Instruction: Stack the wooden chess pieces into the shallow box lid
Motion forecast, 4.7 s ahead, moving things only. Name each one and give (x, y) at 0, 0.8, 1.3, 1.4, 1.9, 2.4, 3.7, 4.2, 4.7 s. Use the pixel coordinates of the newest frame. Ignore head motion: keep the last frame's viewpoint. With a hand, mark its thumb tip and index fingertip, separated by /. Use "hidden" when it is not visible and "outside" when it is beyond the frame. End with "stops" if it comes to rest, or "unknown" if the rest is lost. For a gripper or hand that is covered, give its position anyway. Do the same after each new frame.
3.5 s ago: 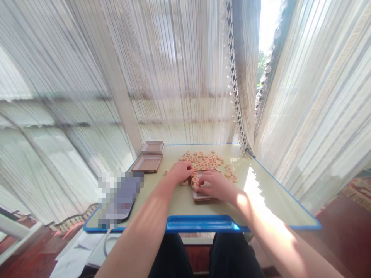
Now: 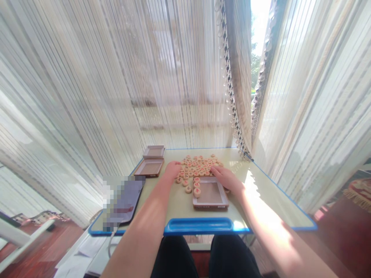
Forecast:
round wooden chess piece: hidden (185, 169) (200, 171) (201, 173) (204, 176) (206, 182) (203, 190) (203, 195) (202, 197)
left hand: (181, 169)/(181, 166) (186, 172)/(184, 171) (202, 170)/(200, 171) (204, 171)/(201, 173) (197, 168)/(196, 167) (195, 175)/(191, 181) (193, 173)/(190, 178) stops
right hand: (212, 167)/(207, 171) (210, 169)/(210, 172) (205, 177)/(203, 172) (204, 177)/(203, 173) (206, 179)/(204, 176) (206, 184)/(207, 183) (205, 193)/(203, 191) (207, 197)/(202, 192) (206, 196)/(203, 195)

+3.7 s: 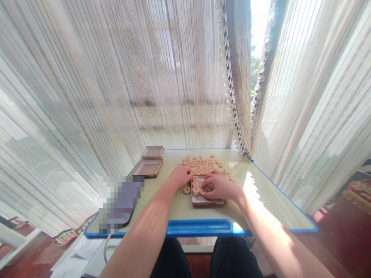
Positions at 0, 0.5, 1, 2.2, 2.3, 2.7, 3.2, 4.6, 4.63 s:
round wooden chess piece: (202, 192) (202, 197) (201, 199) (198, 198) stops
right hand: (204, 194)/(202, 193) (207, 199)/(201, 194) (205, 198)/(202, 197) (202, 200)/(202, 194) (201, 200)/(202, 195) (200, 201)/(201, 195) (203, 181)/(203, 179) (198, 193)/(197, 191) (199, 193)/(197, 190)

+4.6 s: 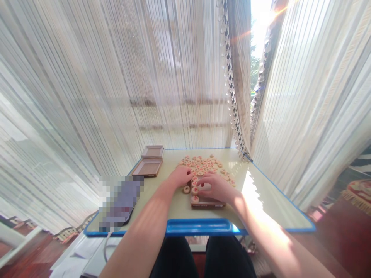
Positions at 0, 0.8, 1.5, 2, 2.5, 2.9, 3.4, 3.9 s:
left hand: (192, 175)/(189, 180) (192, 174)/(189, 180) (194, 168)/(192, 176) (194, 165)/(192, 176) (194, 165)/(193, 175) (187, 167)/(187, 170) (180, 166)/(182, 164) unknown
right hand: (198, 193)/(196, 189) (206, 174)/(205, 177) (211, 167)/(207, 175) (216, 165)/(213, 173) (216, 164)/(212, 169) (217, 164)/(215, 170) (217, 165)/(215, 170) (218, 166)/(215, 173)

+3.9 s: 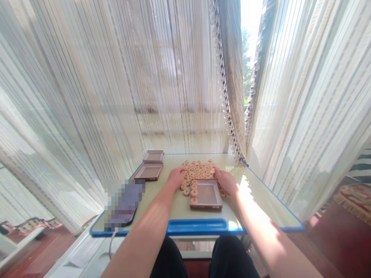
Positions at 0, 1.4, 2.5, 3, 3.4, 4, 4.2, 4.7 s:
round wooden chess piece: hidden (204, 168) (201, 191) (201, 191) (201, 191) (199, 192) (195, 196) (195, 199)
right hand: (216, 169)/(213, 177) (204, 169)/(204, 169) (203, 193)/(202, 189) (203, 192)/(204, 191) (203, 193)/(202, 192) (200, 192)/(198, 191) (197, 202)/(194, 196) (197, 202)/(197, 202)

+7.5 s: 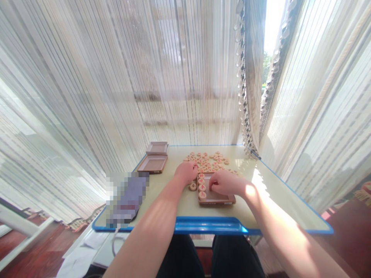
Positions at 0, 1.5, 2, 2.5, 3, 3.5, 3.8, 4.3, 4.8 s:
round wooden chess piece: hidden (192, 179) (196, 171) (204, 169) (203, 170) (207, 179) stops
left hand: (195, 167)/(196, 170) (192, 179)/(188, 185) (198, 168)/(198, 170) (207, 168)/(203, 172) (206, 170)/(201, 174) (197, 163)/(197, 166) (200, 167)/(197, 175) (200, 167)/(197, 175) (198, 165)/(196, 172)
right hand: (215, 186)/(209, 191) (213, 173)/(211, 176) (208, 171)/(205, 167) (203, 172)/(202, 167) (206, 173)/(203, 170) (210, 179)/(210, 181) (210, 178)/(209, 182) (210, 178)/(206, 179) (209, 179)/(208, 179)

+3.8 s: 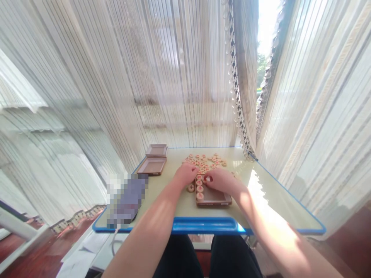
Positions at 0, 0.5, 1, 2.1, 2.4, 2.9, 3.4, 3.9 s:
left hand: (198, 169)/(196, 176) (198, 169)/(196, 177) (197, 167)/(195, 174) (189, 171)/(194, 172) (187, 170)/(193, 163) (187, 170)/(195, 164) (194, 167)/(192, 158) (193, 170)/(197, 166)
right hand: (208, 180)/(207, 183) (208, 180)/(205, 180) (207, 180)/(206, 180) (216, 178)/(210, 178) (215, 169)/(211, 170) (224, 170)/(219, 166) (224, 167)/(220, 167) (224, 165)/(218, 161)

